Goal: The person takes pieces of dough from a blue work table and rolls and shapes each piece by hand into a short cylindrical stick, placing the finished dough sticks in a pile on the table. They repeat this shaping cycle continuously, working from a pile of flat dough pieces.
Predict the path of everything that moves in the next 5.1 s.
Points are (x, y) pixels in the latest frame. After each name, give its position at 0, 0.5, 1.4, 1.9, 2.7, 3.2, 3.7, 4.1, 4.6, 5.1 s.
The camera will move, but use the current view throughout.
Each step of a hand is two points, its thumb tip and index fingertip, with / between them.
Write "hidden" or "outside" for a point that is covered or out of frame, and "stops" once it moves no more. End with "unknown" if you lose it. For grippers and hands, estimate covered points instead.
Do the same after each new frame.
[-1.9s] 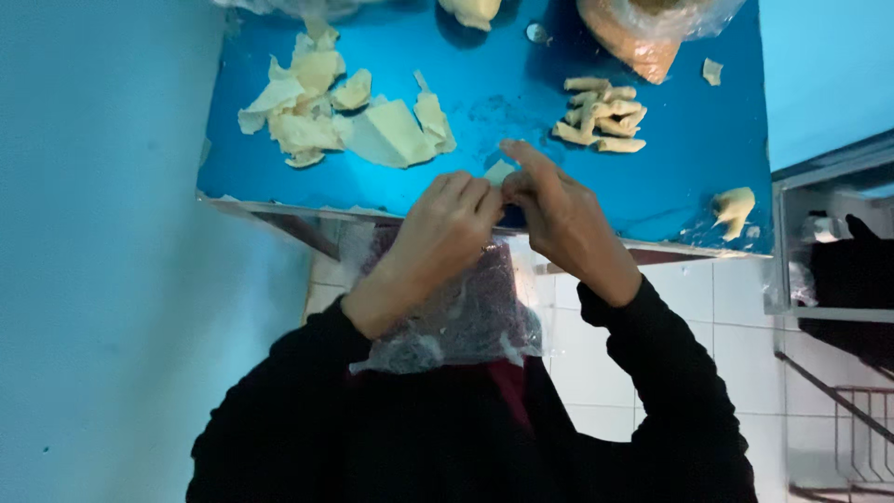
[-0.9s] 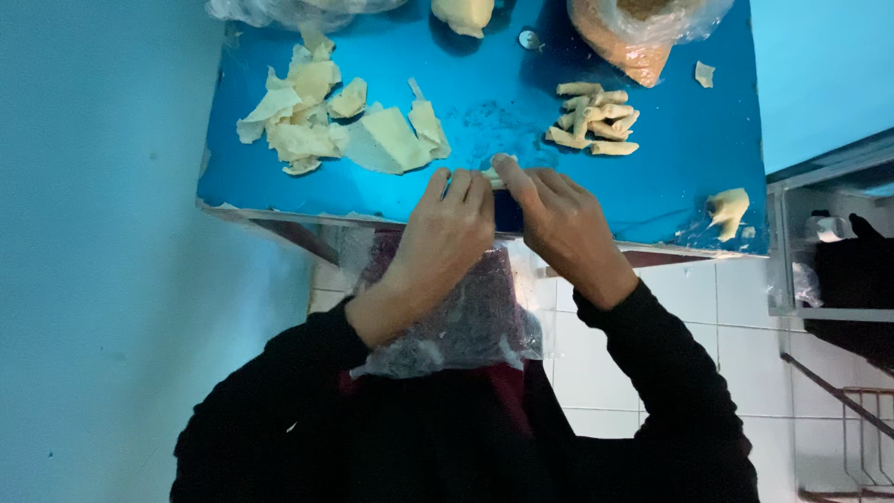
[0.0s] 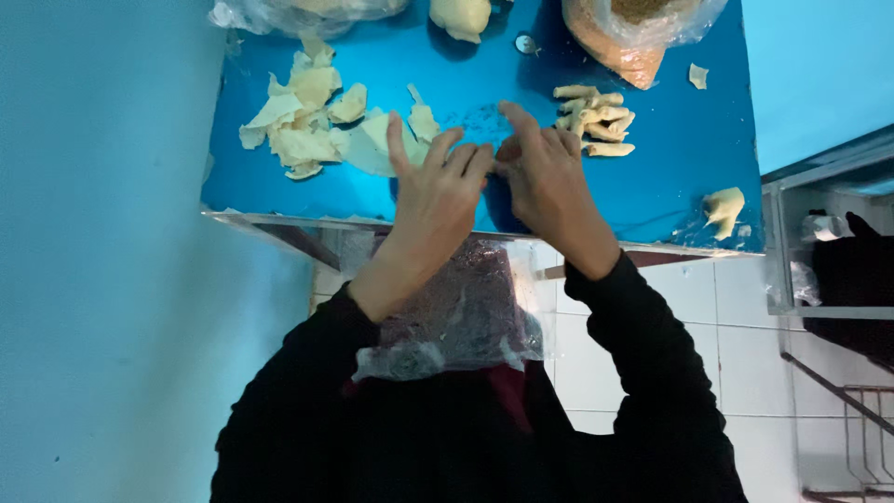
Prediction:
small rolled dough stick: (496, 168) (496, 194) (601, 135) hidden hidden hidden hidden hidden hidden hidden
pale dough wrapper: (383, 137) (383, 137) (383, 137) (383, 137) (474, 142) (555, 100) (511, 183) (512, 195) (509, 187) (509, 186)
speckled dough wrapper: (359, 148) (359, 148) (359, 148) (359, 148) (448, 112) (404, 135) (363, 154) stops
left hand: (476, 169)/(483, 146) (481, 188)/(490, 185) (418, 195)/(411, 155) (302, 140)/(290, 108) (463, 132)/(447, 79) (388, 124)/(400, 109) (476, 234)/(487, 210) (473, 245)/(483, 225) (467, 240)/(493, 214) (472, 235)/(493, 214)
right hand: (507, 165)/(506, 106) (514, 197)/(511, 133) (583, 151)/(606, 88) (466, 133)/(454, 66) (481, 112)/(472, 65) (576, 86)/(599, 31) (615, 215)/(616, 168) (745, 287)/(718, 238) (575, 205)/(536, 181) (545, 178)/(524, 160)

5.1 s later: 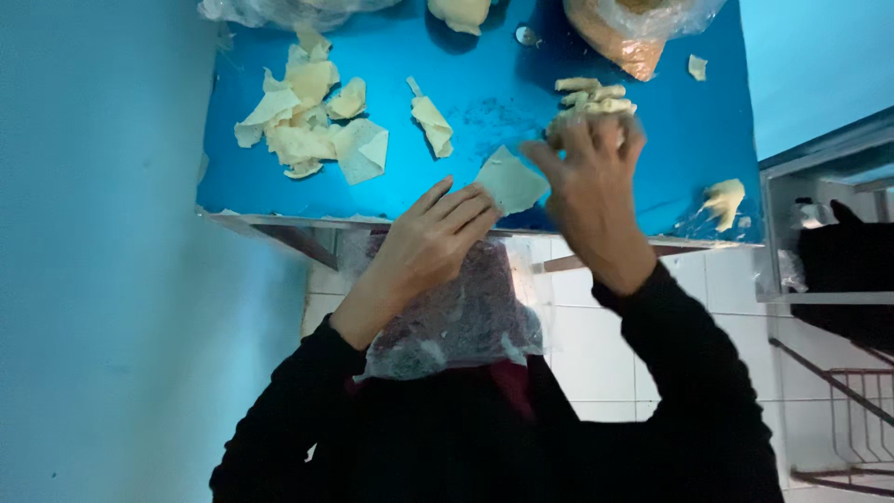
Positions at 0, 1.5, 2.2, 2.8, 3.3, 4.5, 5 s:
left hand: (473, 231)/(494, 210) (475, 205)/(463, 185) (469, 199)/(457, 193) (486, 192)/(473, 191) (490, 210)/(496, 194) (486, 167)/(485, 166) (474, 168)/(481, 165)
right hand: (547, 173)/(526, 154) outside (512, 189)/(512, 150) (545, 185)/(549, 128) (544, 187)/(534, 128) (513, 174)/(507, 101) (518, 166)/(512, 102)

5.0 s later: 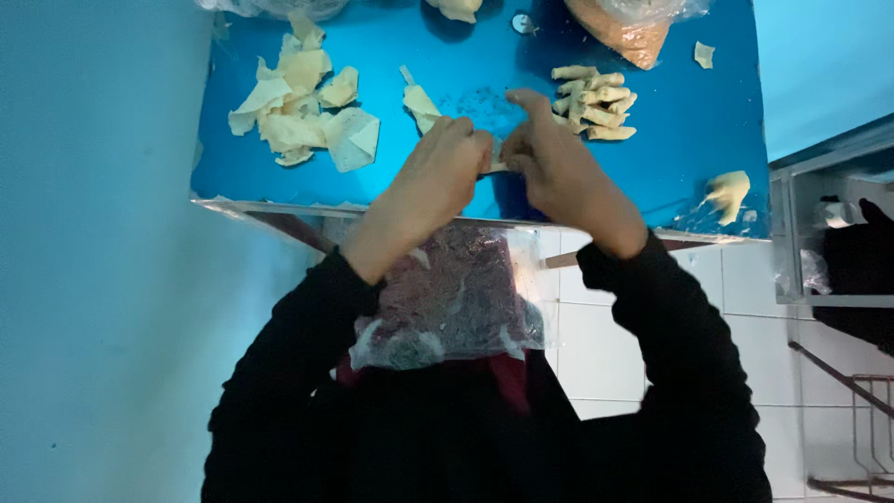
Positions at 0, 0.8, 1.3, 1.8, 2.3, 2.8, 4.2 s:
pale dough wrapper: (497, 165) (494, 135) hidden hidden hidden hidden hidden
speckled dough wrapper: (352, 138) (352, 138) (367, 133) (440, 133) (487, 168) (499, 180) (510, 176)
left hand: (471, 159)/(479, 157) (501, 158)/(477, 93) (363, 130)/(352, 129) (435, 126)/(428, 120) (482, 174)/(488, 137) (487, 170)/(486, 165) (488, 246)/(488, 211)
right hand: (515, 157)/(507, 90) (529, 183)/(512, 111) (615, 83)/(618, 32) (442, 159)/(484, 69) (512, 158)/(537, 106) (516, 181)/(540, 121) (557, 152)/(571, 91)

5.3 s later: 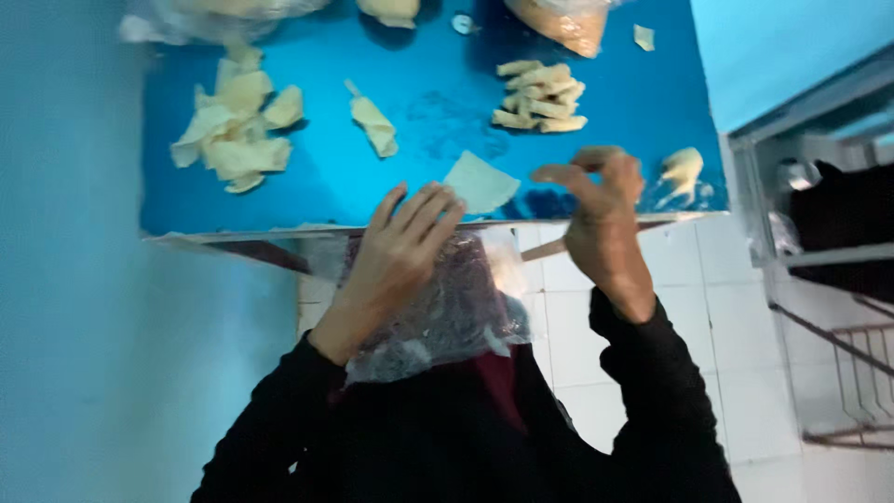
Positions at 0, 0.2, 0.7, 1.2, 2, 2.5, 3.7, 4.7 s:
speckled dough wrapper: (481, 184) (478, 185) (479, 182) (482, 181) (485, 181) (476, 182) (479, 179) (470, 168)
left hand: (430, 236)/(456, 205) (437, 230)/(459, 200) (445, 229)/(461, 200) (447, 228)/(463, 199) (446, 229)/(462, 202) (446, 207)/(435, 187) (462, 193)/(455, 183) (459, 185)/(463, 173)
right hand: (582, 202)/(545, 183) (517, 174)/(469, 159) (526, 184)/(472, 167) (520, 156)/(471, 144) outside unknown

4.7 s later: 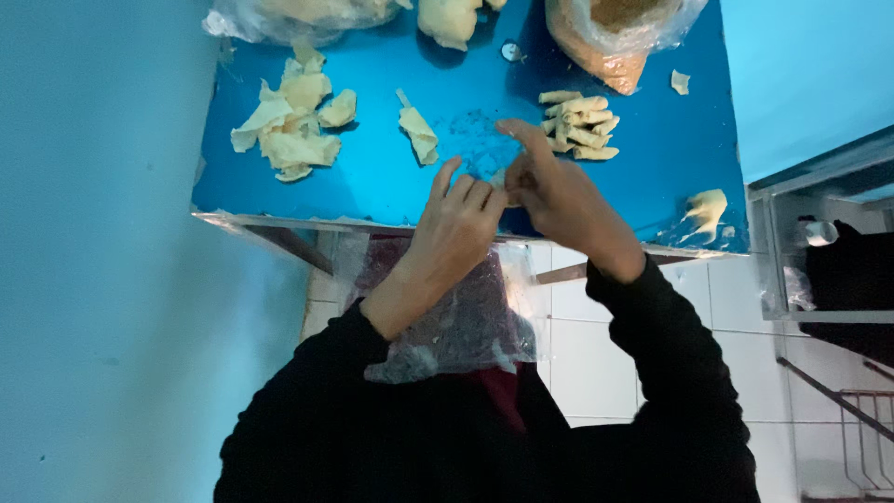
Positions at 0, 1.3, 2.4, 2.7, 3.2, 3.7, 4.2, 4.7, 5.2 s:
speckled dough wrapper: (504, 189) (500, 164) hidden hidden (558, 190) (563, 190) (594, 171) stops
creased dough wrapper: (418, 133) (418, 133) (491, 161) (506, 156) (537, 116) (503, 186) (505, 203) (494, 206) (498, 198)
thin dough scrap: hidden hidden (480, 195) (360, 132) stops
left hand: (490, 204)/(496, 193) (499, 186)/(480, 140) (481, 128)/(473, 143) (503, 167)/(507, 142) (392, 135)/(412, 110) (481, 243)/(493, 201) (494, 254)/(491, 192) (470, 263)/(478, 224) (462, 245)/(482, 215)
right hand: (513, 196)/(506, 128) (533, 197)/(517, 136) (508, 166)/(530, 96) (527, 154)/(539, 96) (551, 142)/(580, 80) (579, 193)/(601, 141) (643, 196)/(644, 149) (720, 283)/(693, 248) (535, 199)/(496, 178)

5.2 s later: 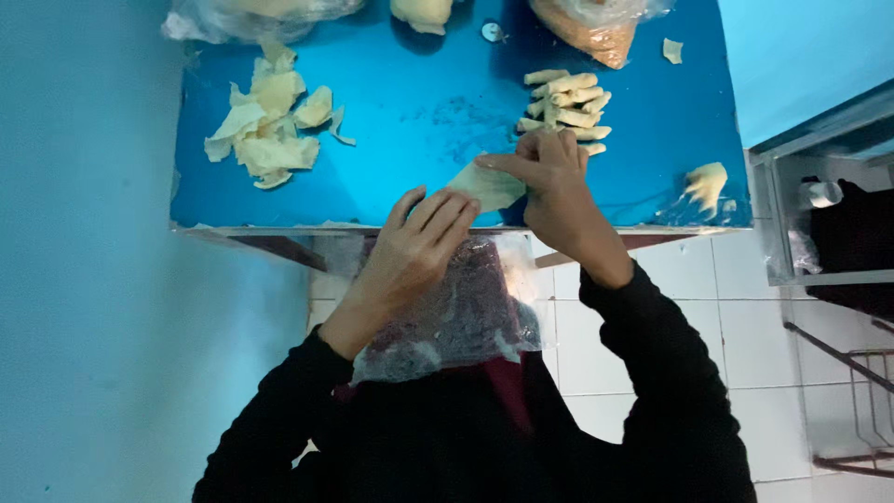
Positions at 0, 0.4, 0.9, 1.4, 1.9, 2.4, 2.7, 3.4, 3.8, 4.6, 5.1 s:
left hand: (455, 235)/(473, 203) (463, 229)/(477, 200) (461, 234)/(476, 202) (460, 232)/(476, 200) (459, 231)/(476, 201) (467, 234)/(468, 201) (460, 207)/(445, 182) (453, 195)/(441, 190) (457, 191)/(448, 188) (469, 203)/(475, 192) (459, 192)/(467, 186)
right hand: (527, 182)/(485, 164) (528, 151)/(494, 139) (538, 197)/(488, 177) (569, 183)/(539, 176) outside outside outside (503, 189)/(497, 163) (533, 188)/(526, 144) (511, 204)/(507, 150) (504, 202)/(499, 156)

